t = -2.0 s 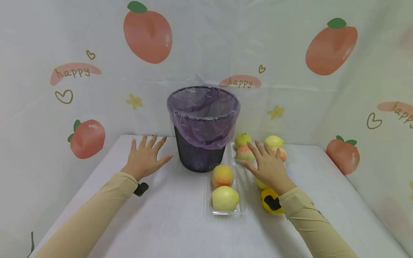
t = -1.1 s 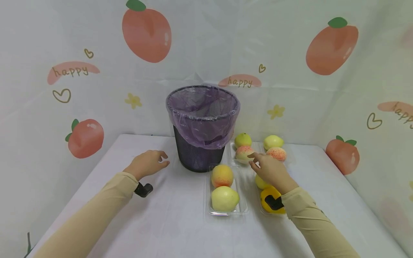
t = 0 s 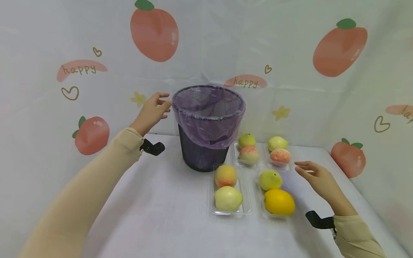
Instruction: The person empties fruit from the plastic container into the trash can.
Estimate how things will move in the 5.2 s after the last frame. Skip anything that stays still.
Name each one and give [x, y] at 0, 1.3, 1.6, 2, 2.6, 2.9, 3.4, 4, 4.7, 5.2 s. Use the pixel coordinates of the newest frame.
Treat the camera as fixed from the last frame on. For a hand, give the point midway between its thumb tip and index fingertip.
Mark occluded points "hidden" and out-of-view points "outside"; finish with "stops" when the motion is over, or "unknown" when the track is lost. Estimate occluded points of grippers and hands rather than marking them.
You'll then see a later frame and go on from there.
clear plastic container: [280, 194] [280, 194] [280, 194] [280, 194] [280, 194] [280, 195] [278, 193] [278, 194] [280, 193] [287, 184]
deep yellow lemon: [279, 202] [279, 202] [279, 202] [279, 202] [279, 202] [280, 203] [277, 202] [275, 202] [277, 200] [283, 190]
yellow-green pear: [270, 181] [270, 181] [270, 181] [270, 181] [270, 181] [270, 181] [269, 180] [269, 180] [272, 180] [280, 168]
left hand: [169, 98] [177, 96] stops
right hand: [295, 166] [293, 186] [291, 187] [291, 189] [291, 190] [290, 191] [292, 186] [291, 185] [296, 185] [304, 178]

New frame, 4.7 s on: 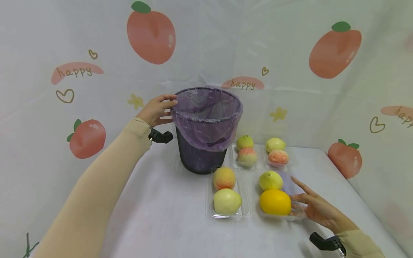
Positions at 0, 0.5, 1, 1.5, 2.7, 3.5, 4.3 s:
clear plastic container: [279, 195] [286, 186] [282, 175] [276, 159] [270, 105] [255, 82] [249, 77]
deep yellow lemon: [276, 202] [281, 192] [278, 180] [271, 164] [264, 107] [249, 90] [241, 92]
yellow-green pear: [270, 182] [278, 171] [274, 159] [271, 144] [269, 88] [255, 69] [244, 68]
right hand: [294, 187] [302, 179] [298, 167] [294, 154] [291, 90] [271, 63] [254, 60]

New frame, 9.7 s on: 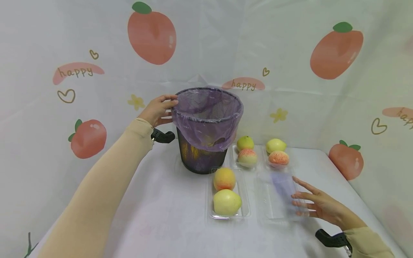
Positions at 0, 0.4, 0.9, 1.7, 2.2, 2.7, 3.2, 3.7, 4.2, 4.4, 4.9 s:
right hand: [295, 186] [299, 189] [301, 193] [302, 194] [310, 185] [307, 168] [267, 169] [250, 178] [244, 185] [242, 188] [240, 190]

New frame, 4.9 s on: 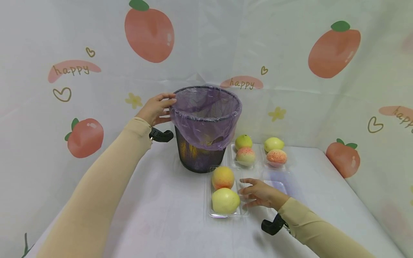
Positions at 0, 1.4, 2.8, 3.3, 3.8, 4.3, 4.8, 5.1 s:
clear plastic container: [227, 193] [229, 194] [245, 178] [256, 166] [262, 147] [266, 128] [265, 112] [263, 105]
yellow-orange peach: [223, 178] [223, 179] [239, 162] [248, 148] [257, 129] [262, 110] [263, 96] [263, 90]
pale yellow lemon: [225, 201] [225, 203] [240, 187] [250, 173] [258, 153] [260, 133] [258, 116] [256, 109]
right hand: [239, 189] [240, 181] [260, 165] [269, 151] [280, 133] [285, 113] [285, 96] [284, 88]

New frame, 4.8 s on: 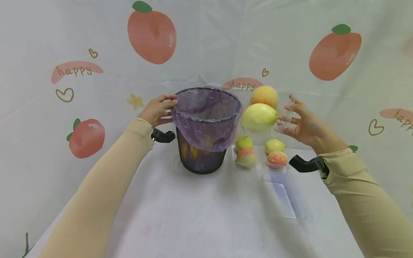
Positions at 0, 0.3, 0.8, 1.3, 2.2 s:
clear plastic container: [266, 113] [264, 107] [260, 93] [256, 89] [252, 81]
yellow-orange peach: [265, 98] [264, 91] [263, 79] [258, 75] [252, 69]
pale yellow lemon: [259, 118] [257, 111] [252, 99] [247, 96] [243, 93]
right hand: [286, 98] [285, 90] [281, 74] [274, 66] [264, 58]

